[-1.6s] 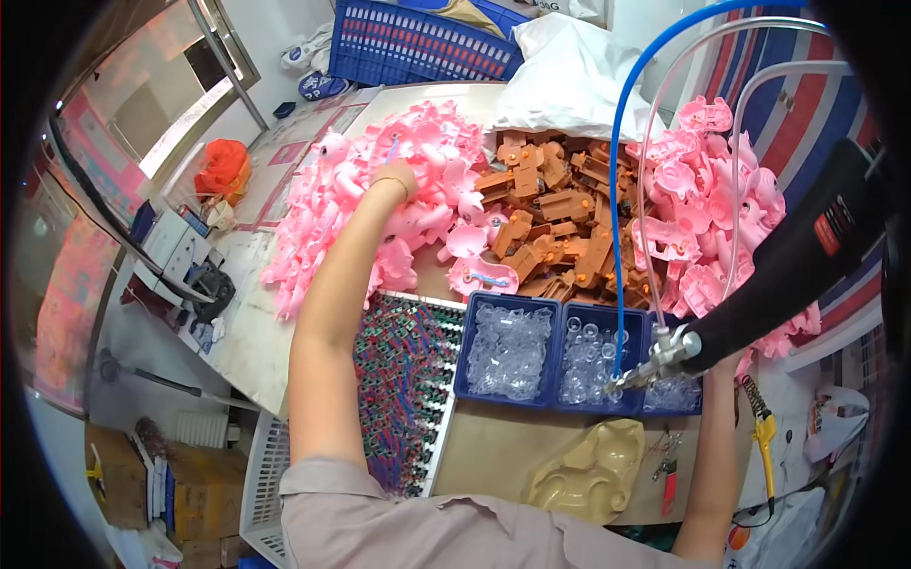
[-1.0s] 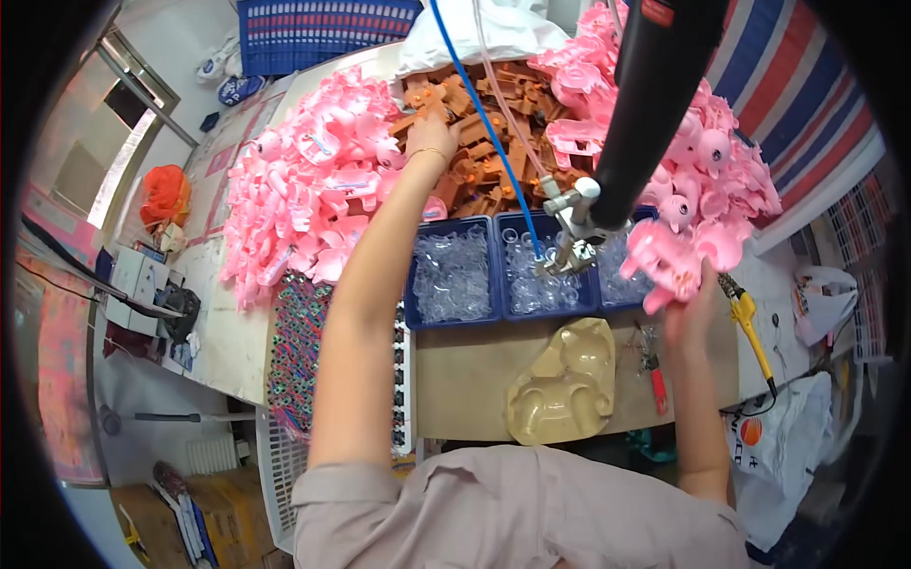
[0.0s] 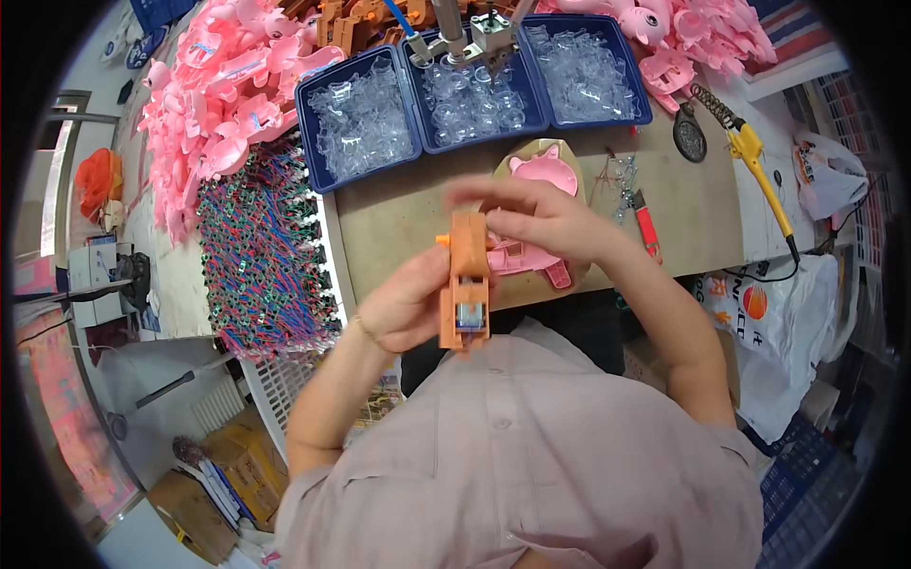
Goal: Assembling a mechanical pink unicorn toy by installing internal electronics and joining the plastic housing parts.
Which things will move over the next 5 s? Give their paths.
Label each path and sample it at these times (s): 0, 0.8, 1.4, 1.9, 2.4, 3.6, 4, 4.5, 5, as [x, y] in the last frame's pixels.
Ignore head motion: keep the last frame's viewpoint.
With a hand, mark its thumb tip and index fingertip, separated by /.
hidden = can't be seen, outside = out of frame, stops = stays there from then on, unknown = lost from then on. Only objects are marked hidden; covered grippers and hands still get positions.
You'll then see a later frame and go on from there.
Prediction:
brown gearbox module: [467, 280] [584, 174] [649, 207] [773, 288] [609, 297] [489, 255] [516, 309] [524, 236] [538, 227]
left hand: [447, 261]/[485, 245] [460, 209]/[504, 213] [582, 236]/[583, 236] [655, 336]/[646, 343] [523, 252]/[548, 241] [477, 280]/[467, 233] [504, 332]/[510, 288] [533, 277]/[494, 213] [369, 284]/[368, 274]
right hand: [491, 220]/[464, 190] [614, 161]/[582, 166] [654, 224]/[670, 178] [742, 299]/[789, 298] [604, 310]/[626, 259] [541, 256]/[544, 221] [570, 312]/[559, 267] [564, 227]/[567, 174] [570, 219]/[562, 170]

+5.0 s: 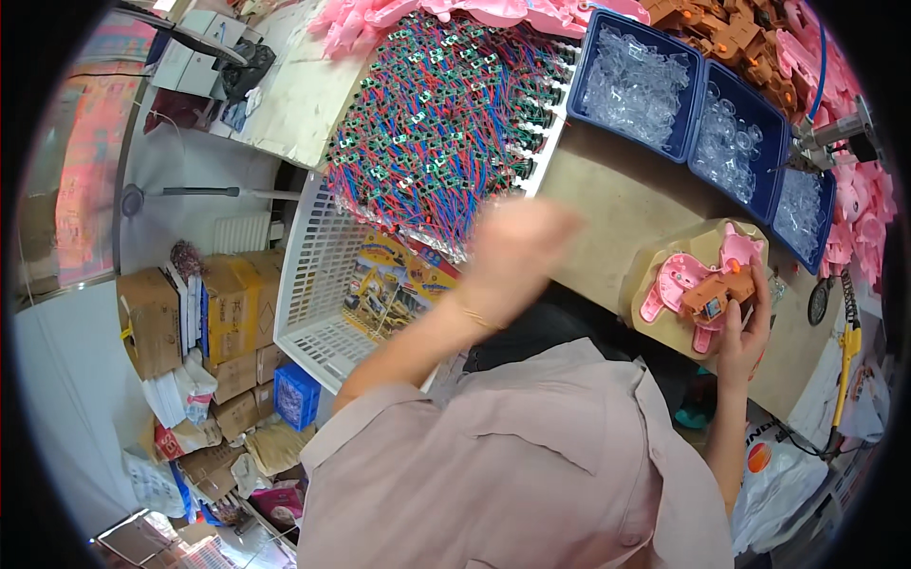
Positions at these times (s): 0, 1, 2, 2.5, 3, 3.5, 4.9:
multicolored wire harness with circuit board: hidden [604, 235] [708, 256] [713, 262] [700, 243] [694, 242] [690, 235]
left hand: [566, 234]/[570, 224] [560, 213]/[569, 180] [687, 271]/[684, 203] [699, 282]/[703, 244] [688, 257]/[688, 228] [685, 260]/[681, 206] [666, 244]/[667, 222]
right hand: [735, 301]/[754, 261] [664, 329]/[665, 287] [729, 256]/[722, 245] [732, 263]/[720, 256] [699, 271]/[708, 258] [689, 260]/[686, 256] [712, 237]/[712, 229]

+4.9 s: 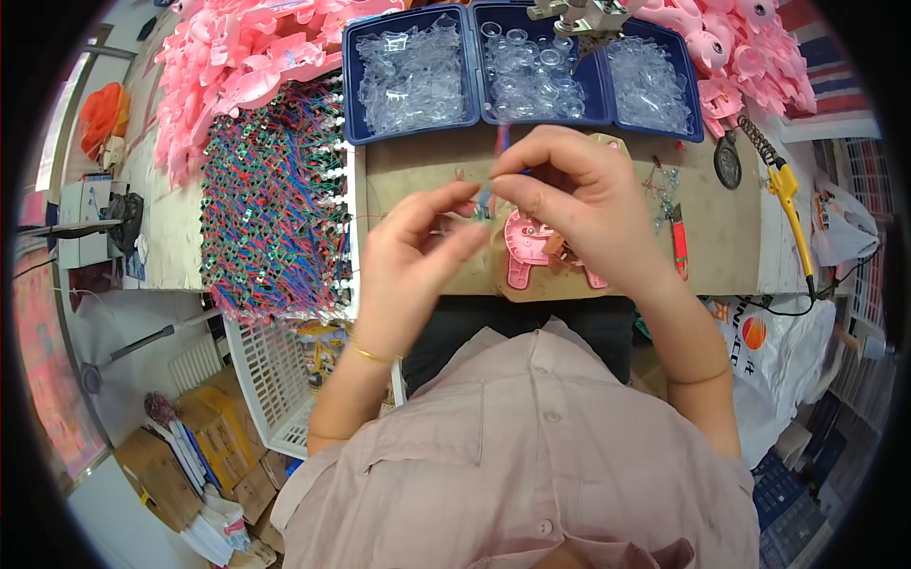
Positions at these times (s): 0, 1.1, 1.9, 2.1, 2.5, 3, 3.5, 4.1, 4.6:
multicolored wire harness with circuit board: [487, 196] [518, 212] [513, 251] [516, 248] [510, 249] [520, 246] stops
yellow soldering iron: [783, 181] [790, 171] [727, 265] [723, 278] [712, 291] [706, 319] [644, 346] [648, 352] [634, 341]
left hand: [469, 218]/[466, 195] [515, 235]/[516, 222] [544, 271]/[542, 261] [538, 270]/[541, 259] [543, 272]/[548, 263] [556, 270]/[550, 260] stops
right hand: [502, 186]/[501, 178] [793, 186]/[802, 166] [726, 301]/[752, 260] [718, 319]/[746, 274] [706, 336]/[737, 284] [694, 367]/[732, 314] [630, 388]/[666, 360] [644, 387]/[638, 334] [628, 382]/[651, 357]

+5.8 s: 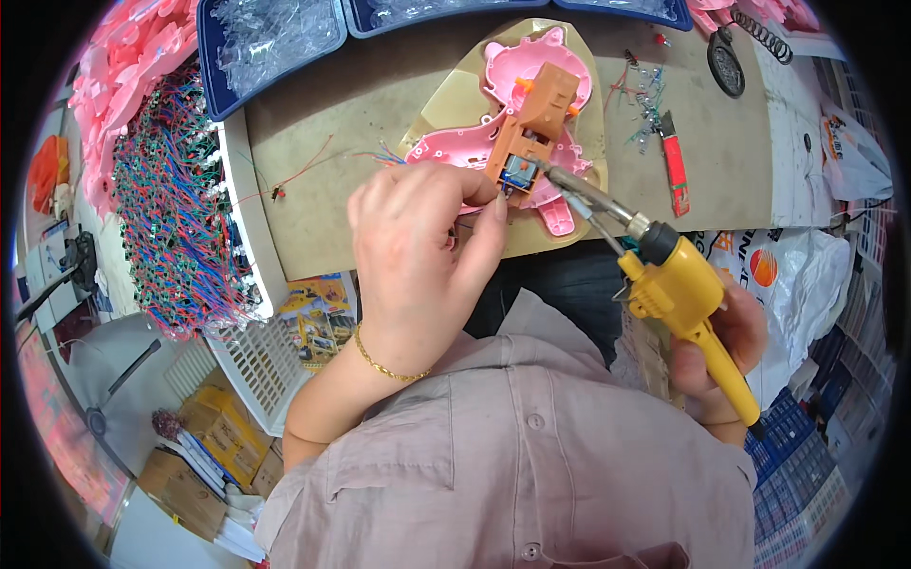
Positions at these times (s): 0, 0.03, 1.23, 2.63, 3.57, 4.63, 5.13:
multicolored wire harness with circuit board: [458, 206] [458, 206] [443, 233] [465, 224] hidden hidden hidden
yellow soldering iron: [675, 286] [672, 287] [688, 281] [654, 297] [678, 260] [726, 196] [739, 186]
left hand: [493, 208]/[482, 202] [494, 208]/[482, 203] [423, 202]/[411, 187] [505, 212]/[498, 201] [500, 211]/[492, 189] [493, 124]/[507, 109] [391, 157]/[398, 141]
right hand: [673, 360]/[739, 285] [667, 363]/[733, 289] [681, 373]/[735, 291] [649, 365]/[704, 311] [678, 323]/[724, 266] [755, 248]/[759, 216] [757, 248]/[773, 206]

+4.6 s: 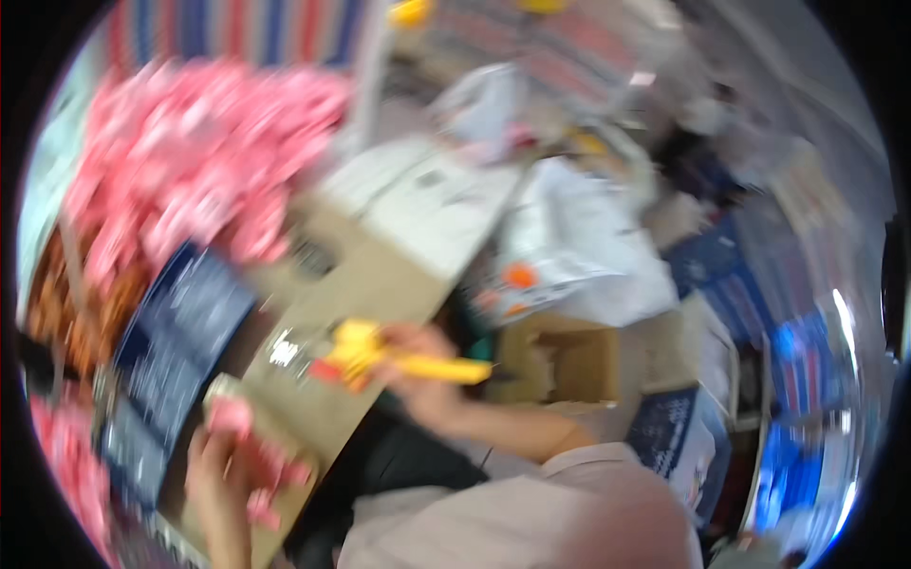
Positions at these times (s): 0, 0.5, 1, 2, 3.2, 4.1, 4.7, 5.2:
brown gearbox module: [249, 436] [249, 436] [239, 442] [235, 443] [235, 461] [235, 461] [235, 461] [244, 461]
yellow soldering iron: [359, 351] [335, 357] [345, 406] [346, 450] [401, 264] [335, 246] stops
black soldering iron stand with coil: [312, 256] [312, 256] [312, 256] [312, 256] [312, 256] [335, 234] [331, 266] [324, 269]
left hand: [237, 445]/[235, 434] [218, 488]/[215, 479] [266, 460]/[260, 457] [266, 461]/[257, 460] [244, 474]/[237, 468] [210, 496]/[203, 488] [246, 509]/[238, 500] [246, 506]/[249, 502]
right hand: [389, 362]/[389, 330] [356, 385]/[359, 337] [392, 422]/[374, 371] [386, 488]/[359, 441] [442, 272]/[443, 230] [345, 251]/[367, 231] [338, 285]/[361, 254] [235, 423]/[225, 417]

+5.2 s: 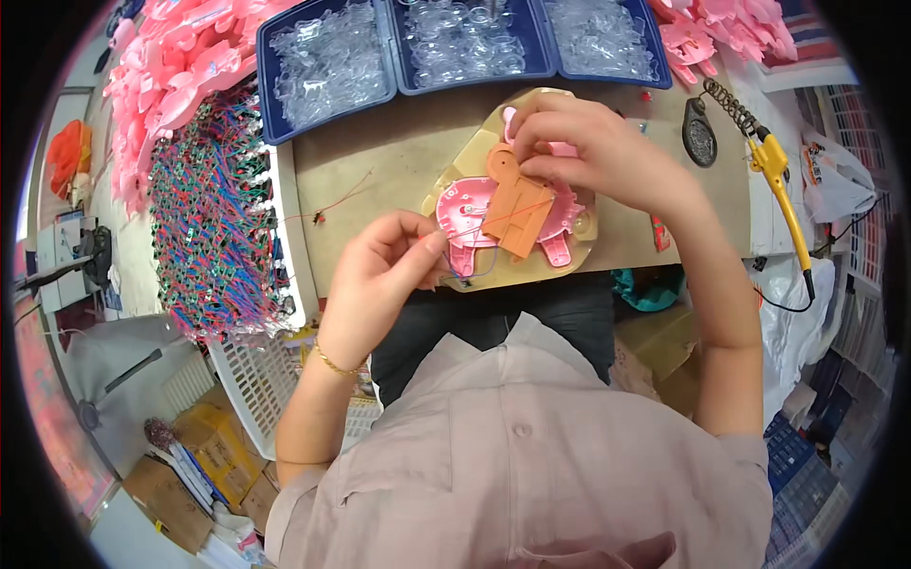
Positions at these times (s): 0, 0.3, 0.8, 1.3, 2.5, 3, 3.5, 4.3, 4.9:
brown gearbox module: [518, 202] [508, 92] hidden hidden [524, 213] [523, 220] [508, 270] stops
multicolored wire harness with circuit board: [450, 267] [398, 118] [451, 210] [451, 205] [465, 184] [471, 161] [483, 142] [493, 154] [495, 174]
left hand: [441, 244]/[442, 242] [390, 126]/[389, 111] [448, 228]/[443, 206] [438, 224]/[432, 221] [432, 255]/[442, 216] [479, 151]/[478, 149] [489, 165]/[480, 146] [493, 178]/[483, 155] [489, 179]/[480, 169]
right hand: [537, 156]/[531, 139] [570, 80]/[575, 65] [483, 235]/[445, 186] [484, 224]/[471, 205] [534, 157]/[527, 128] [566, 219]/[577, 206] [500, 104]/[496, 95] [567, 215]/[556, 205] [517, 216]/[509, 201]

